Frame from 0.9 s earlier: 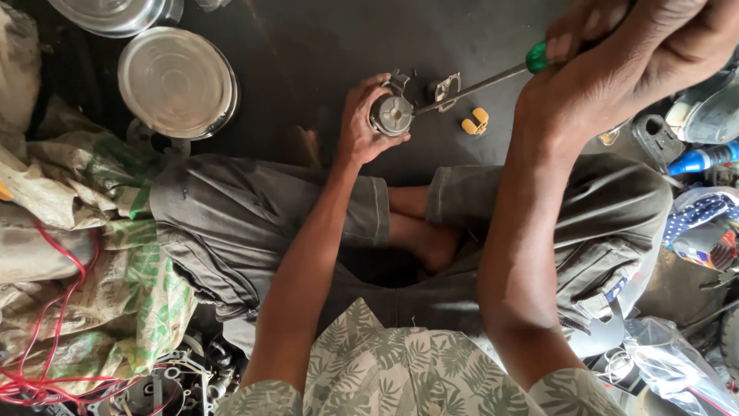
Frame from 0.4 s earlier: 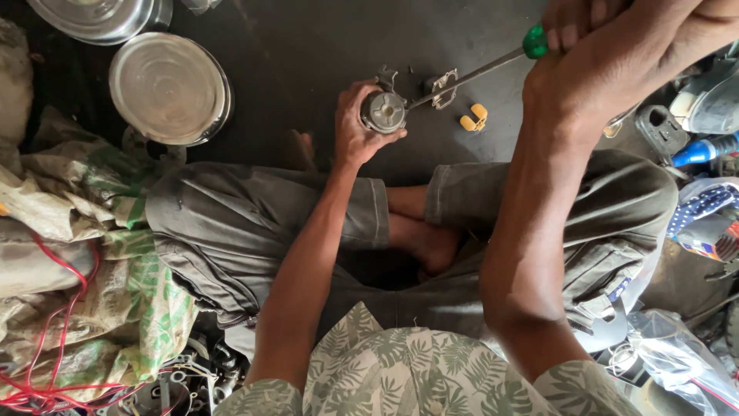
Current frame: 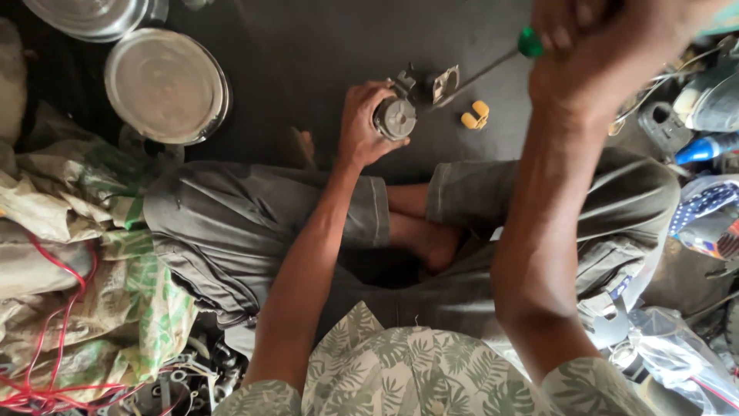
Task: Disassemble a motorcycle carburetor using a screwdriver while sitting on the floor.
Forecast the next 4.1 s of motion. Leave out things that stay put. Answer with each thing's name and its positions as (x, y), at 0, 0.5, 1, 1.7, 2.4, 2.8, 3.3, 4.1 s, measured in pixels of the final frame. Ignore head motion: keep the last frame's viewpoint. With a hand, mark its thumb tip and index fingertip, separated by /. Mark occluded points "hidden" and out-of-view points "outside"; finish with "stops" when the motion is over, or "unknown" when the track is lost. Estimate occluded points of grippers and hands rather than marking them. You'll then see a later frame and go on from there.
green-handled screwdriver: (512, 53) (546, 40) (502, 47) (482, 46) (461, 54) (473, 60) (473, 54) (481, 54)
grey metal carburetor body: (396, 117) (387, 105) (383, 103) (395, 117) (386, 116) stops
left hand: (405, 143)/(394, 99) (405, 133)/(387, 90) (406, 130)/(382, 88) (416, 147)/(393, 99) (410, 140)/(376, 90) stops
right hand: outside/(603, 24) outside outside/(518, 14) (441, 79)/(459, 71) (433, 96)/(444, 82) (432, 99)/(442, 84) (437, 94)/(445, 80) (435, 97)/(445, 89)

